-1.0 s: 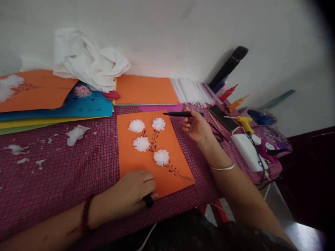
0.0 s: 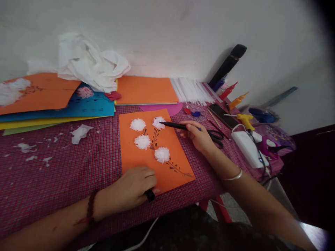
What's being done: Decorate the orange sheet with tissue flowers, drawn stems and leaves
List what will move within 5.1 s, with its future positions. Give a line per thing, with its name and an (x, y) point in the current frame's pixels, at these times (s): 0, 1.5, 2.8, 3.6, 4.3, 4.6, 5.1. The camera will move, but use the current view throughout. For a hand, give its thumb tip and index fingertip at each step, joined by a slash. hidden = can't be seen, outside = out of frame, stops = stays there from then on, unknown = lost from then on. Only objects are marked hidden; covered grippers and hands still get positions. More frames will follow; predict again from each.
left hand: (160, 187)/(149, 193) (160, 188)/(150, 193) (159, 188)/(149, 193) (162, 194)/(148, 192) stops

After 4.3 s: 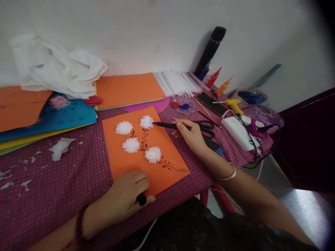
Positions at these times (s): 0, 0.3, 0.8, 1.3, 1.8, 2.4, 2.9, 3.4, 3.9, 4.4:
black marker pen: (172, 126) (173, 125) (170, 128) (188, 124) (206, 107) (197, 107) (179, 117) (140, 123) (140, 129) (146, 127)
black marker cap: (141, 199) (142, 199) (142, 198) (127, 178) (103, 152) (108, 152) (115, 155) (120, 156) stops
left hand: (155, 195)/(142, 196) (156, 196)/(142, 197) (156, 194)/(143, 196) (141, 175)/(129, 186) (119, 151)/(114, 151) (121, 153)/(117, 156) (121, 153)/(118, 158) (122, 156)/(123, 157) stops
right hand: (175, 122)/(171, 124) (177, 121)/(172, 123) (174, 124)/(170, 125) (201, 124)/(196, 124) (211, 105)/(208, 107) (203, 106)/(203, 107) (189, 110)/(189, 115) (146, 121)/(147, 121) (145, 130)/(142, 127) (152, 126)/(151, 124)

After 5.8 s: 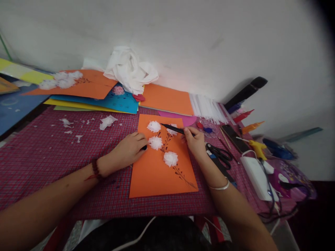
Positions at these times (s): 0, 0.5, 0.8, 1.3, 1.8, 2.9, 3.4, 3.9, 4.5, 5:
black marker pen: (177, 130) (175, 129) (214, 120) (223, 133) (226, 134) (168, 122) (166, 120) (164, 122) (171, 122) (226, 129)
right hand: (183, 128)/(180, 131) (178, 131)/(175, 129) (216, 126)/(212, 122) (229, 138)/(225, 134) (227, 137)/(224, 139) (174, 122)/(169, 124) (171, 120)/(167, 121) (171, 122)/(167, 122) (175, 123)/(172, 123) (232, 131)/(227, 129)

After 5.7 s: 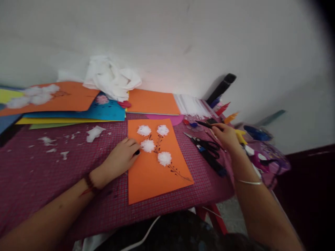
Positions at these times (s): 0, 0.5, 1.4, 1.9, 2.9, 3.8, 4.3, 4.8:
black marker pen: (209, 125) (165, 130) (163, 134) (163, 134) (160, 133) (158, 133) (160, 133) (164, 132)
right hand: (209, 128)/(207, 127) (170, 130)/(166, 130) (169, 135)/(164, 134) (169, 136)/(165, 134) (167, 137)/(161, 133) (165, 136)/(160, 132) (166, 137)/(162, 133) (172, 130)/(171, 136)

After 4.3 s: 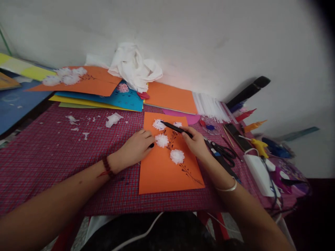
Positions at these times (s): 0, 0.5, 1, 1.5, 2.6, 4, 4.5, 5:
black marker pen: (177, 129) (183, 129) (175, 130) (176, 130) (175, 135) (230, 133) (218, 131) (220, 130)
black marker cap: (151, 145) (152, 145) (152, 145) (152, 144) (152, 144) (164, 192) (163, 188) (163, 187)
left hand: (152, 145)/(154, 145) (152, 145)/(154, 145) (151, 145)/(154, 146) (152, 144)/(154, 145) (152, 145)/(152, 146) (171, 187)/(163, 187) (169, 178)/(163, 184) (168, 179)/(162, 184)
right hand: (183, 134)/(179, 130) (192, 129)/(188, 135) (181, 132)/(183, 137) (183, 130)/(185, 139) (181, 137)/(181, 142) (235, 139)/(230, 138) (228, 137)/(223, 133) (229, 134)/(223, 131)

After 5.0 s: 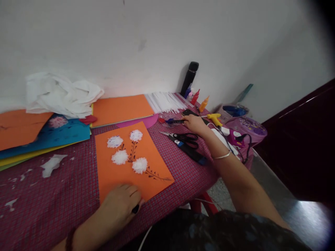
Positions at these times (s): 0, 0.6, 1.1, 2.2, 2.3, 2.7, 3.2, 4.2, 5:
black marker pen: (177, 121) (140, 143) (136, 155) (141, 147) (136, 149) (140, 141) (122, 145) (142, 151) (143, 151)
black marker cap: (136, 208) (140, 210) (137, 201) stops
left hand: (139, 196)/(135, 205) (151, 217)/(138, 205) (139, 195)/(134, 196) stops
right hand: (184, 122)/(180, 121) (147, 145)/(145, 143) (143, 154)/(139, 153) (143, 148)/(141, 148) (141, 149)/(138, 149) (143, 144)/(140, 142) (127, 142)/(126, 143) (146, 153)/(144, 150) (149, 151)/(145, 148)

